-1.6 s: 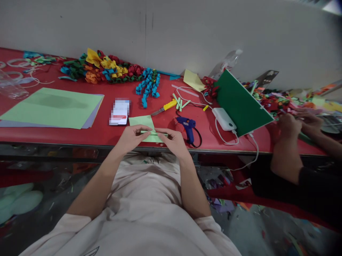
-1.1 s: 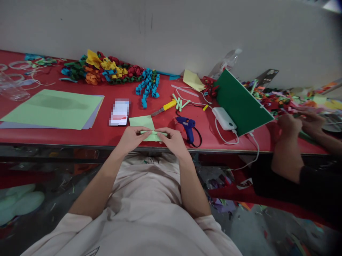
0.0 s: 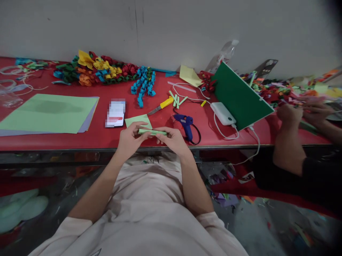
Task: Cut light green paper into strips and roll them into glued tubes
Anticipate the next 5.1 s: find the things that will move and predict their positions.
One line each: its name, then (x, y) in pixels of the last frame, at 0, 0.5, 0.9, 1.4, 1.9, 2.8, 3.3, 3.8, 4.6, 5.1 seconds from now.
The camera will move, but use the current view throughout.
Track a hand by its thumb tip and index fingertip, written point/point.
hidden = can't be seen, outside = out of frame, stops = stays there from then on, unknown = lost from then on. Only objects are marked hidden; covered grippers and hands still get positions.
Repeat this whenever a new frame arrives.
left hand: (151, 133)/(147, 126) (149, 128)/(148, 127) (148, 128)/(148, 127) (149, 134)/(150, 133) (150, 133)/(148, 131) unknown

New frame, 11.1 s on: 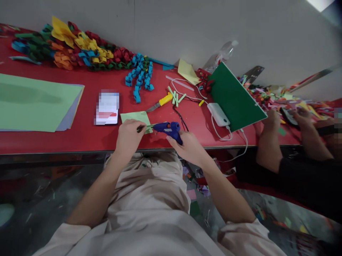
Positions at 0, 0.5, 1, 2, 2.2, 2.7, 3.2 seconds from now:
blue hot glue gun: (170, 129) (170, 128) (178, 126) (190, 123) stops
left hand: (144, 127)/(146, 129) (144, 127)/(146, 129) (144, 128)/(146, 128) (145, 142)/(149, 133) (146, 140)/(151, 130) (162, 140)/(164, 131) (147, 135)/(146, 134)
right hand: (168, 137)/(174, 143) (167, 136)/(175, 143) (175, 134)/(182, 142) (148, 141)/(148, 128) (162, 137)/(158, 128) (167, 137)/(165, 128) (165, 137)/(164, 130)

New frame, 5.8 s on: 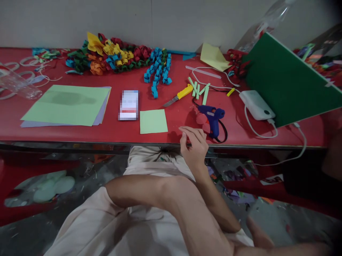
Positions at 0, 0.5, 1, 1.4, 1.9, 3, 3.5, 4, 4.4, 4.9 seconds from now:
light green paper square: (153, 121) (153, 121) (153, 121) (153, 121) (153, 121) (175, 124) (177, 127) (170, 125) (167, 130) (160, 128)
right hand: (184, 134)/(179, 130) (184, 134)/(179, 129) (189, 133)/(182, 129) (185, 134)/(180, 128) (184, 134)/(179, 129) (185, 117)/(183, 118) (183, 117)/(180, 118) (179, 115)/(180, 116) (180, 122)/(174, 120) (233, 122)/(192, 109)

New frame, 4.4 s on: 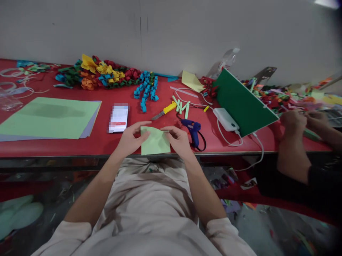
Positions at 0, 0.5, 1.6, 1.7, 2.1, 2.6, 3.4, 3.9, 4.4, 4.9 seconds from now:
light green paper square: (155, 141) (148, 139) (147, 136) (147, 136) (147, 136) (147, 136) (151, 141) (155, 142) stops
left hand: (151, 132)/(151, 124) (143, 132)/(143, 124) (151, 128)/(153, 129) (164, 142)/(163, 142) (110, 105)/(112, 109) (157, 148)/(160, 170) (147, 134)/(145, 132) (123, 115)/(143, 117) (138, 121)/(153, 116) (154, 119)/(151, 114)
right hand: (166, 133)/(161, 131) (205, 133)/(175, 123) (181, 138)/(157, 128) (178, 141)/(155, 128) (182, 138)/(164, 126) (152, 140)/(150, 143) (157, 132)/(155, 128) (156, 123)/(154, 125) (161, 120)/(159, 112) (184, 115)/(152, 115)

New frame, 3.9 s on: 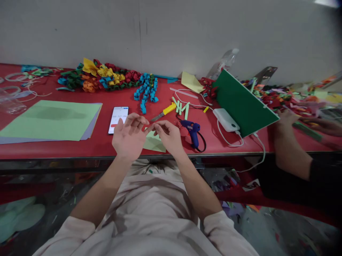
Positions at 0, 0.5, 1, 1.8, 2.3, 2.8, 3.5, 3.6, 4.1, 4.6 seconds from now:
left hand: (122, 117)/(142, 119) (137, 123)/(152, 117) (153, 120)/(150, 115) (148, 134)/(148, 129) (96, 118)/(136, 102) (128, 123)/(131, 107) (113, 121)/(139, 109) (129, 123)/(147, 115) (149, 131)/(148, 129) (152, 131)/(150, 129)
right hand: (155, 125)/(154, 126) (159, 121)/(157, 114) (182, 116)/(151, 117) (160, 131)/(158, 123) (202, 130)/(167, 118) (176, 143)/(159, 127) (157, 137)/(153, 136) (160, 135)/(155, 136) (162, 129)/(163, 129) (163, 135)/(156, 131)

